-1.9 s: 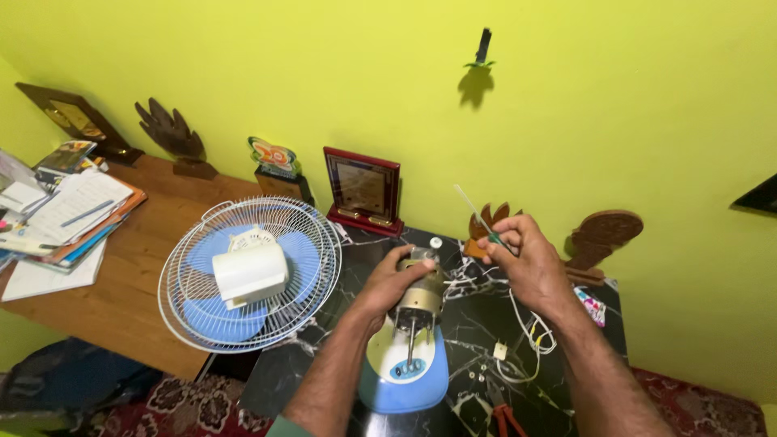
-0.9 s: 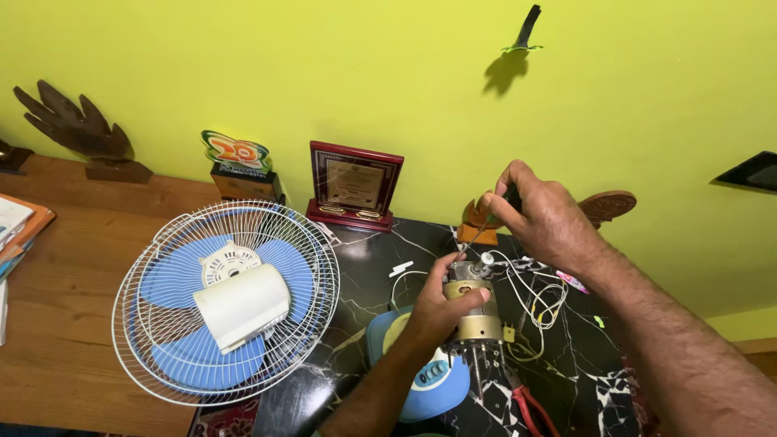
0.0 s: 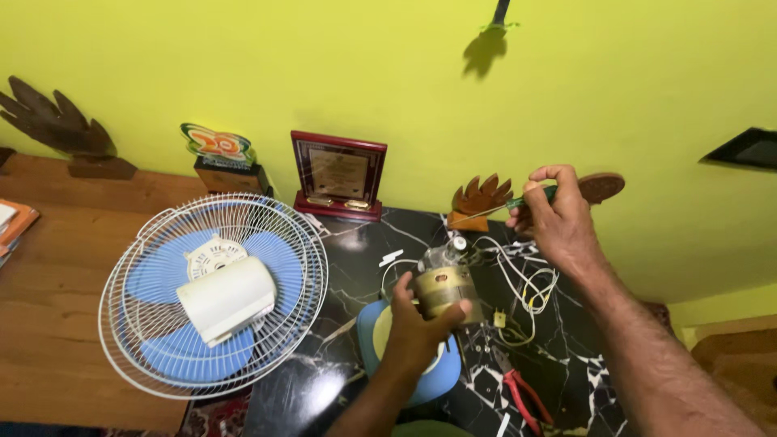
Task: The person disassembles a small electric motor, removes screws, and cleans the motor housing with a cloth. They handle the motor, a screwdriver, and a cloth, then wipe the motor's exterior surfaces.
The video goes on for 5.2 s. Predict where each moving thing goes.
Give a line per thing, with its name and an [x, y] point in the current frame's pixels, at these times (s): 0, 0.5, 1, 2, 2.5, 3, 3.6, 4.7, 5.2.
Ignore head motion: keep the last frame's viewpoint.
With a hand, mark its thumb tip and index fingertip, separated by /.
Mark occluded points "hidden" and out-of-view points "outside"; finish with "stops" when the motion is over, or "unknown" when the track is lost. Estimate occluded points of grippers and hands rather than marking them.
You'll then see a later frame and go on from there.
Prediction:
brass-coloured fan motor on blue and white stand: [446, 295] [442, 301] [443, 300] [486, 260] [493, 255] [502, 246] [492, 253] [483, 248] [485, 249]
green-handled screwdriver: [512, 203] [468, 346] hidden hidden hidden [599, 215] [528, 231] [508, 250] [509, 252]
left hand: [463, 304]/[410, 276] [435, 237]/[448, 256] [418, 242]/[431, 251] [480, 283]/[474, 252] [481, 272]/[475, 246] [493, 288]/[462, 234] [480, 281]/[462, 242] stops
right hand: [530, 184]/[533, 184] [451, 364]/[469, 319] [443, 327]/[453, 311] [493, 265]/[487, 264] [503, 268]/[499, 242] [616, 214]/[599, 211] [530, 215]/[522, 224] [508, 237]/[504, 238] [514, 237]/[509, 242]

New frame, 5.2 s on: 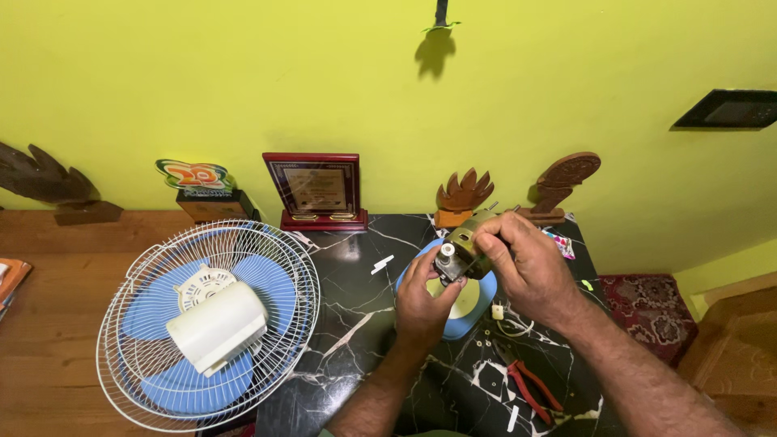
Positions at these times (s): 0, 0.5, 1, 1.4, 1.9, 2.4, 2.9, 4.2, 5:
brass-coloured fan motor on blue and white stand: [465, 249] [464, 251] [476, 233] [465, 236] [472, 267] [463, 284] [461, 293] [470, 283] [471, 284]
left hand: [464, 282]/[439, 243] [462, 284]/[439, 245] [464, 279]/[438, 244] [459, 281]/[437, 245] [454, 282]/[440, 263] [446, 281]/[449, 273] [453, 285]/[449, 275] [460, 280]/[451, 271] [461, 281]/[461, 268]
right hand: [482, 237]/[480, 242] [477, 246]/[477, 250] [475, 284]/[466, 261] [503, 288]/[456, 260] [490, 279]/[433, 256] [492, 284]/[441, 258] [499, 273]/[460, 254] [508, 285]/[462, 265] [490, 295]/[469, 273]

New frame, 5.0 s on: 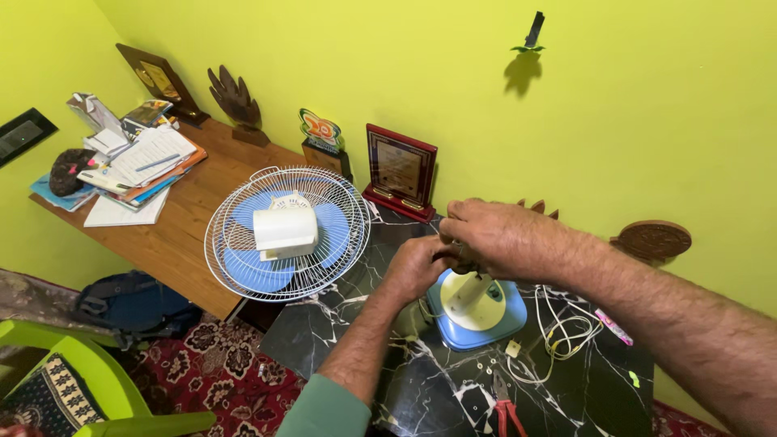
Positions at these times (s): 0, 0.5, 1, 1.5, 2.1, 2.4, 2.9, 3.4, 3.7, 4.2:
brass-coloured fan motor on blue and white stand: [472, 283] [470, 280] [470, 266] [466, 274] [496, 249] [496, 249] [496, 249] [506, 250] [498, 254] [499, 250]
green-handled screwdriver: hidden hidden hidden hidden [520, 334] [509, 359] [507, 325] [501, 190] [480, 199] [481, 196]
left hand: [456, 262]/[462, 253] [458, 260]/[458, 251] [459, 259]/[459, 247] [452, 255]/[450, 246] [438, 346]/[444, 346] [454, 375]/[456, 377] [430, 378]/[433, 359] [489, 270]/[444, 222] [500, 276]/[464, 236] [500, 266]/[464, 230]
right hand: [459, 260]/[449, 234] [477, 258]/[444, 233] [483, 260]/[445, 224] [465, 257]/[451, 235] [521, 331]/[519, 327] [505, 354]/[503, 351] [509, 324]/[515, 313] [485, 183]/[504, 166] [470, 186]/[485, 178] [472, 180]/[487, 172]

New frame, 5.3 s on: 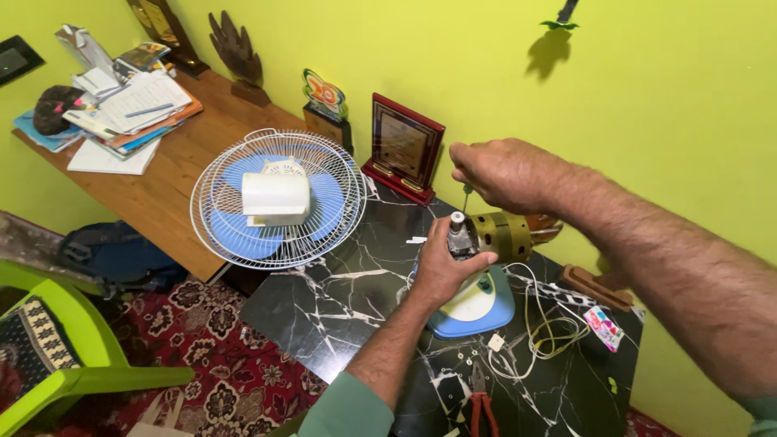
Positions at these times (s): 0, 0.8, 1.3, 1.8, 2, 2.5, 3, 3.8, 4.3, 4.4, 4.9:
left hand: [496, 257]/[463, 217] [495, 260]/[466, 221] [494, 260]/[463, 218] [490, 260]/[462, 220] [489, 260]/[461, 222] [488, 259]/[460, 216] [489, 259]/[461, 218] [492, 260]/[461, 216] [479, 244]/[459, 222] [467, 236]/[457, 218] [465, 226]/[457, 225]
right hand: [451, 177]/[470, 173] [467, 171]/[487, 171] [478, 191]/[481, 176] [470, 194]/[471, 183] [462, 175]/[482, 172] [469, 179]/[463, 175] [459, 181]/[494, 180] [462, 199]/[464, 172] [478, 183]/[461, 185] [464, 193]/[470, 177] [477, 196]/[454, 178]

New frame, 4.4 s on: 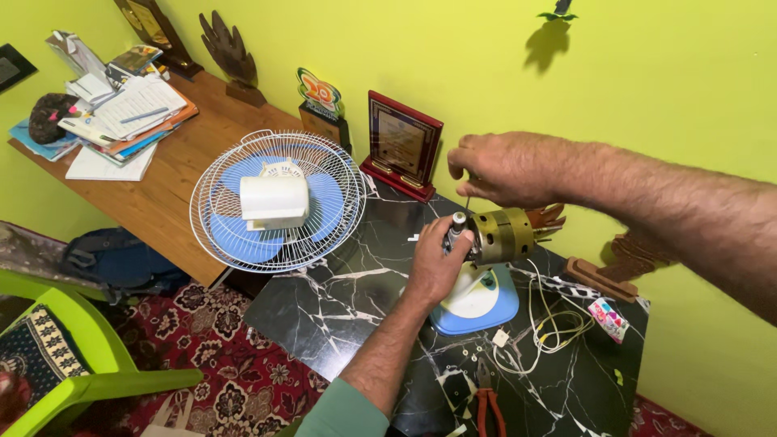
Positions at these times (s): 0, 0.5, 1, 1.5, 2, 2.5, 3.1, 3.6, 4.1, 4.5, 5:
brass-coloured fan motor on blue and white stand: [499, 238] [498, 241] [500, 241] [499, 242] [498, 243] [489, 247] [486, 250] [494, 247] [494, 247] [494, 247] [487, 236]
green-handled screwdriver: [470, 187] [476, 190] [479, 187] [479, 184] [547, 174] [482, 199] [515, 201] [470, 350] [466, 356] [473, 344] [487, 322]
left hand: [468, 235]/[458, 217] [466, 225]/[458, 224] [469, 232]/[461, 220] [467, 227]/[459, 220] [468, 224]/[462, 217] [468, 218]/[462, 212] [459, 236]/[441, 215] [432, 349]/[430, 344] [435, 344]/[436, 338] [406, 276]/[410, 270] [428, 223]/[443, 205]
right hand: [465, 193]/[470, 176] [478, 196]/[454, 178] [475, 192]/[464, 169] [478, 189]/[476, 171] [542, 144]/[535, 155] [464, 210]/[471, 217] [493, 209]/[493, 217] [452, 350]/[452, 355] [447, 355]/[447, 358] [461, 364]/[456, 366] [475, 304]/[470, 302]

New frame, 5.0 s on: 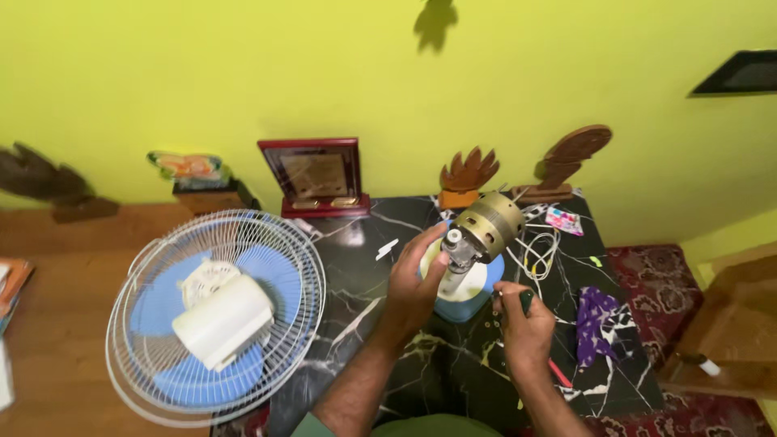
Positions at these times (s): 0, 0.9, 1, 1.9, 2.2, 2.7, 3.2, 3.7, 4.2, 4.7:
brass-coloured fan motor on blue and white stand: [486, 228] [465, 275] [464, 279] [468, 285] [485, 237] stops
green-handled screwdriver: [524, 300] [457, 240] [458, 241] [470, 243] [472, 221] [431, 228] [428, 233] [474, 303] [466, 301] [464, 308]
grey gearbox cover with white knob and shaft: [456, 246] [456, 246] [456, 246] [450, 253] [453, 231] [421, 253] [415, 282] [410, 281] [425, 291] [428, 296]
left hand: [443, 259]/[438, 228] [461, 275]/[439, 231] [463, 275]/[439, 233] [472, 277]/[450, 229] [476, 261]/[454, 216] [438, 257]/[435, 239] [415, 283]/[412, 258] [390, 276]/[398, 276] [408, 286]/[429, 283] [409, 296]/[421, 297]
right hand: [505, 291]/[495, 290] [450, 252]/[450, 234] [450, 253]/[449, 233] [458, 255]/[455, 238] [457, 233]/[453, 221] [419, 246]/[436, 258] [407, 245]/[427, 254] [450, 304]/[446, 296] [435, 312]/[436, 284] [430, 323]/[433, 288]

